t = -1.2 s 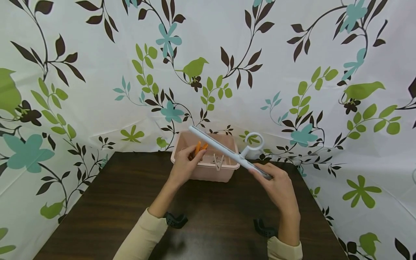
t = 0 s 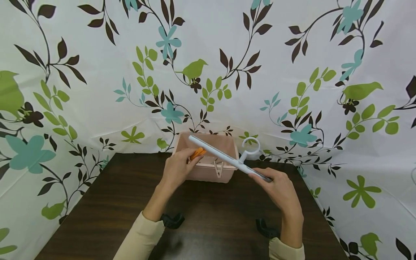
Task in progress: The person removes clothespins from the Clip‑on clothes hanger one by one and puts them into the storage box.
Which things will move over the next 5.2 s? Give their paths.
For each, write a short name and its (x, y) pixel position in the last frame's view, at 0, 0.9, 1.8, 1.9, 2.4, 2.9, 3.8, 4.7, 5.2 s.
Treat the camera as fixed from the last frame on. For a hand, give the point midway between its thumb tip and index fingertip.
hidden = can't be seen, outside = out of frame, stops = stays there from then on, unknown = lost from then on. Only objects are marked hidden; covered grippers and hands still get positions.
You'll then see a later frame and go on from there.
light blue clip-on hanger: (238, 165) (240, 165) (248, 160) (249, 159) (252, 159) (252, 159) (252, 159) (249, 159) (247, 159)
orange clothespin: (198, 153) (197, 152) (195, 144) (196, 143) (199, 139) (204, 138) (203, 138) hidden hidden
pale pink clothespin: (218, 169) (221, 171) (227, 163) (227, 163) (230, 162) (230, 162) (230, 162) (227, 162) (225, 162)
left hand: (199, 155) (198, 154) (196, 145) (198, 142) (202, 140) (205, 139) (204, 139) (204, 142) (217, 153)
right hand: (250, 174) (254, 176) (260, 171) (261, 171) (263, 170) (264, 170) (264, 170) (260, 170) (260, 170)

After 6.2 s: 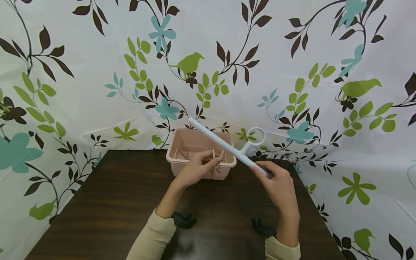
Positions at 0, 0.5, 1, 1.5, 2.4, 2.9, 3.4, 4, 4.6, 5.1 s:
pale pink clothespin: (217, 159) (214, 159) (213, 159) (213, 158) (212, 158) (211, 159) (211, 158) (211, 156) (206, 148) (206, 145)
left hand: (219, 164) (215, 164) (214, 164) (214, 164) (211, 163) (207, 164) (207, 163) (209, 159) (203, 153) (206, 147)

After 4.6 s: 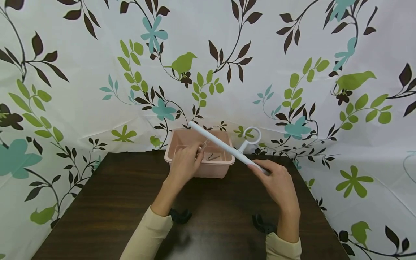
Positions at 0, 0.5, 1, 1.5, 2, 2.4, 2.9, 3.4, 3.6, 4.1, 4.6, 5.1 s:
light blue clip-on hanger: (238, 155) (240, 154) (240, 155) (238, 155) (236, 156) (236, 156) (229, 157) (217, 168) (214, 174) (206, 187) (199, 194) (196, 194)
left hand: (199, 152) (203, 146) (200, 139) (199, 140) (197, 141) (195, 141) (179, 137) (163, 132) (175, 147) (185, 185) (177, 198) (172, 196)
right hand: (250, 165) (251, 165) (252, 165) (250, 165) (248, 165) (248, 166) (241, 166) (228, 175) (224, 181) (216, 194) (211, 203) (223, 201)

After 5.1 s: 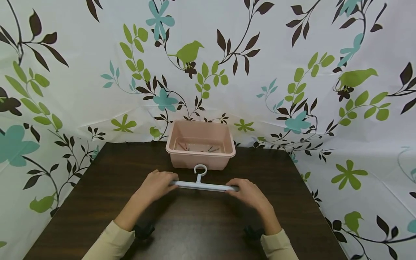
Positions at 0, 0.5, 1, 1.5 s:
left hand: (174, 188) (167, 191) (169, 191) (165, 192)

